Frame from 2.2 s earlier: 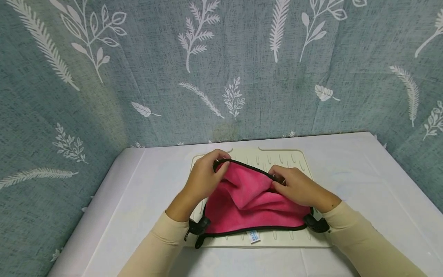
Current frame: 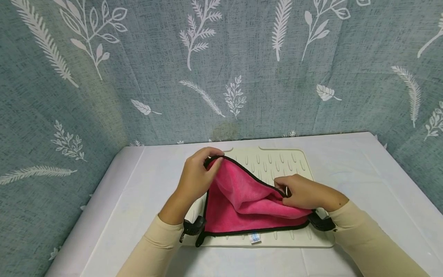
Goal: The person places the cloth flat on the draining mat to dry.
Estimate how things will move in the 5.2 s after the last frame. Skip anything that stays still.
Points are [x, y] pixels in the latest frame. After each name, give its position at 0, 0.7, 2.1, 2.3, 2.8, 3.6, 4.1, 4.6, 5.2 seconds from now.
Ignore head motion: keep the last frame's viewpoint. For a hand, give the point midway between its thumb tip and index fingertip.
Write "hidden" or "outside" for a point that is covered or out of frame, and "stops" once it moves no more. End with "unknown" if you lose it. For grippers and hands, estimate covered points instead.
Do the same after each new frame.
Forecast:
pink cloth with black trim: [248, 202] [249, 203] [252, 203] [252, 201] [255, 194] stops
left hand: [217, 157] [218, 160] [215, 163] [212, 162] [209, 155] [214, 148] [214, 153] [209, 156] [204, 193]
right hand: [278, 197] [274, 195] [276, 189] [277, 181] [279, 162] [283, 155] [283, 155] [289, 161] [296, 192]

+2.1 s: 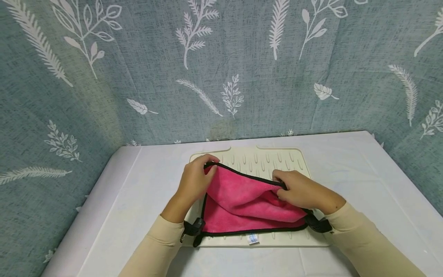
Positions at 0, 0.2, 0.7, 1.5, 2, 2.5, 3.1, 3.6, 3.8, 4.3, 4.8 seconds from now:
pink cloth with black trim: [249, 202] [250, 201] [252, 194] [255, 191] stops
left hand: [212, 163] [210, 161] [206, 155] [211, 148] [212, 153] [206, 155] [201, 194] [213, 222] [213, 227] [210, 226] [202, 221]
right hand: [273, 188] [275, 180] [277, 162] [281, 154] [281, 155] [287, 161] [294, 192] [286, 221] [285, 225] [292, 223] [292, 222]

